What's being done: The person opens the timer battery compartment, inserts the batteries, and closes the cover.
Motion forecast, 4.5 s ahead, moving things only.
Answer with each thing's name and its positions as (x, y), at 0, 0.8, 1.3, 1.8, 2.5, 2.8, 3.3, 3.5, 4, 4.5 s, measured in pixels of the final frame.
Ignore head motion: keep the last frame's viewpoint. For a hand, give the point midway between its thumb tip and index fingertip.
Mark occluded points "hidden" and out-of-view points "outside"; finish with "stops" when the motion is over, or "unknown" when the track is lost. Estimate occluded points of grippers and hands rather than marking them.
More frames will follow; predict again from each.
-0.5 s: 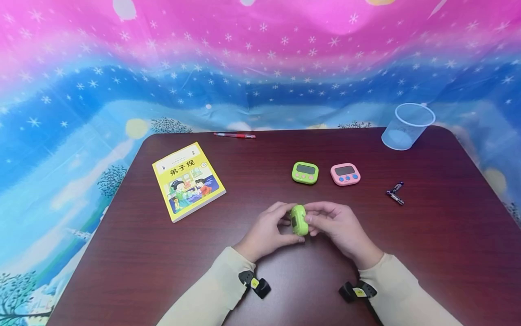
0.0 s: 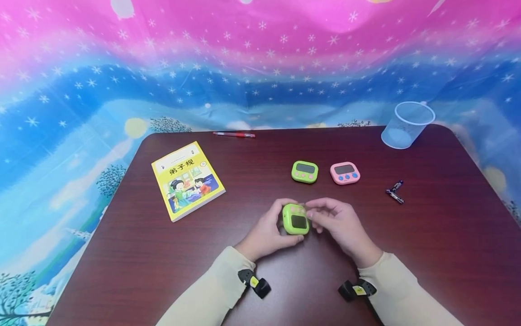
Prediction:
green digital timer: (296, 219) (294, 213) (296, 211) (297, 207) (302, 208) (307, 211) (306, 213) (303, 211) (294, 204) (301, 205)
left hand: (304, 221) (300, 214) (295, 214) (297, 213) (300, 211) (301, 213) (303, 214) (301, 214) (294, 210) (297, 206)
right hand: (309, 211) (307, 211) (311, 208) (310, 205) (314, 200) (317, 200) (315, 202) (313, 201) (306, 206) (314, 202)

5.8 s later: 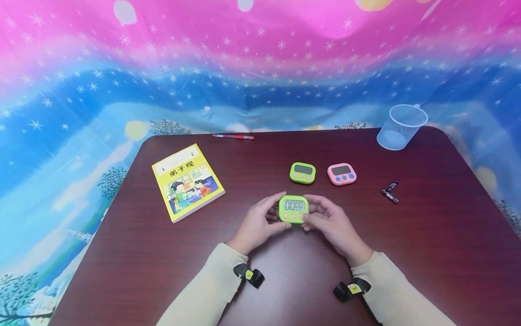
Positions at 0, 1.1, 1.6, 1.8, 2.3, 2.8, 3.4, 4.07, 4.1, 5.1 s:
green digital timer: (294, 209) (276, 193) (264, 179) (261, 174) (256, 167) (252, 166) stops
left hand: (291, 209) (272, 195) (261, 180) (257, 176) (252, 167) (248, 167) (247, 167) (253, 161) (254, 161) (282, 167)
right hand: (305, 208) (286, 195) (274, 180) (270, 177) (265, 168) (260, 167) (261, 167) (268, 164) (269, 164) (294, 167)

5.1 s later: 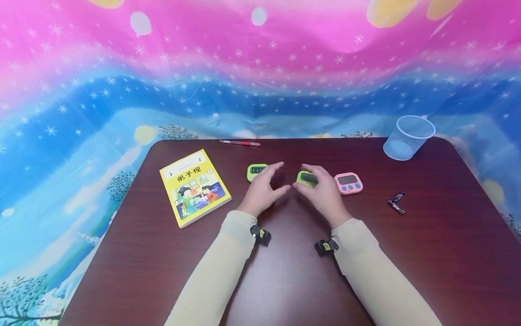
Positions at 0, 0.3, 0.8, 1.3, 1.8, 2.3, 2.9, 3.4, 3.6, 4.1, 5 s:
green digital timer: (307, 179) (307, 179) (309, 181) (309, 183) (310, 195) (307, 216) (305, 224) (306, 225) (307, 226) (309, 228) (313, 228)
left hand: (289, 175) (298, 176) (304, 178) (306, 182) (306, 191) (301, 211) (301, 220) (303, 223) (306, 225) (309, 229) (310, 224)
right hand: (301, 175) (311, 175) (318, 181) (316, 183) (315, 193) (313, 212) (316, 221) (314, 222) (313, 222) stops

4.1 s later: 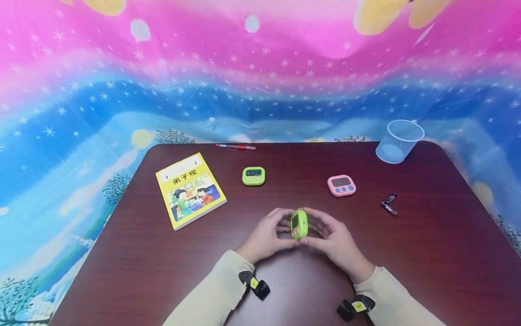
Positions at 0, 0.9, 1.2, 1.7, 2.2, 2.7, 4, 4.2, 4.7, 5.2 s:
green digital timer: (299, 224) (301, 223) (300, 224) (299, 222) (297, 221) (298, 217) (303, 213) (305, 213) (303, 226) (299, 215)
green battery cover: hidden hidden hidden hidden hidden (298, 225) (311, 218) (314, 215) (313, 227) (309, 212)
left hand: (302, 229) (303, 224) (304, 225) (305, 223) (298, 221) (295, 220) (302, 221) (302, 219) (303, 227) (300, 218)
right hand: (304, 225) (304, 226) (302, 228) (301, 229) (304, 227) (312, 220) (320, 213) (321, 211) (316, 221) (315, 214)

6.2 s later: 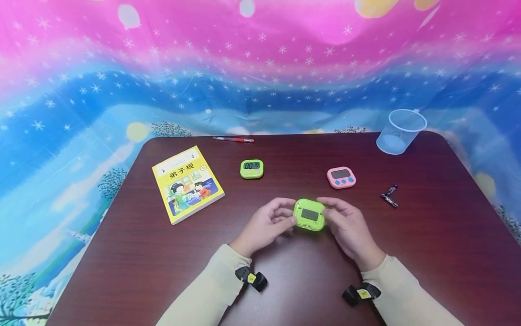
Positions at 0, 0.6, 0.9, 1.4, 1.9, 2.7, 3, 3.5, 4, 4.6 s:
green digital timer: (309, 215) (306, 219) (305, 219) (304, 219) (304, 218) (304, 219) (293, 211) stops
green battery cover: (311, 205) (307, 209) (306, 209) (305, 207) (306, 205) (312, 203) (322, 196) (328, 205) (330, 210) (329, 211)
left hand: (299, 212) (302, 215) (301, 217) (301, 215) (300, 215) (299, 214) (289, 207) stops
right hand: (322, 206) (311, 211) (306, 211) (306, 212) (308, 207) (321, 202) (333, 198) (338, 207) (339, 213) (348, 203)

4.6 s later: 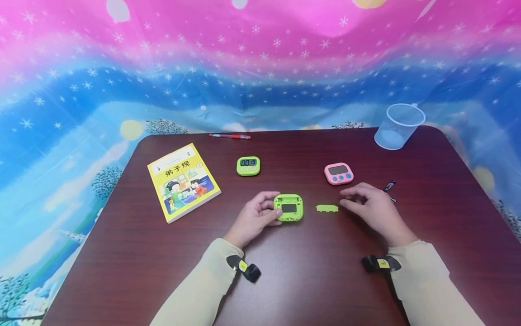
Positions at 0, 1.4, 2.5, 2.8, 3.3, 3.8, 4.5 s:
green digital timer: (288, 207) (288, 208) (289, 208) (291, 210) (295, 214) (301, 219) (301, 220)
black battery: (392, 198) (374, 195) (342, 193) (329, 196) (312, 203) (305, 210) (302, 211)
left hand: (284, 204) (284, 204) (285, 204) (287, 204) (291, 208) (297, 213) (298, 214)
right hand: (345, 200) (375, 197) (352, 198) (339, 200) (324, 208) (315, 214) (316, 211)

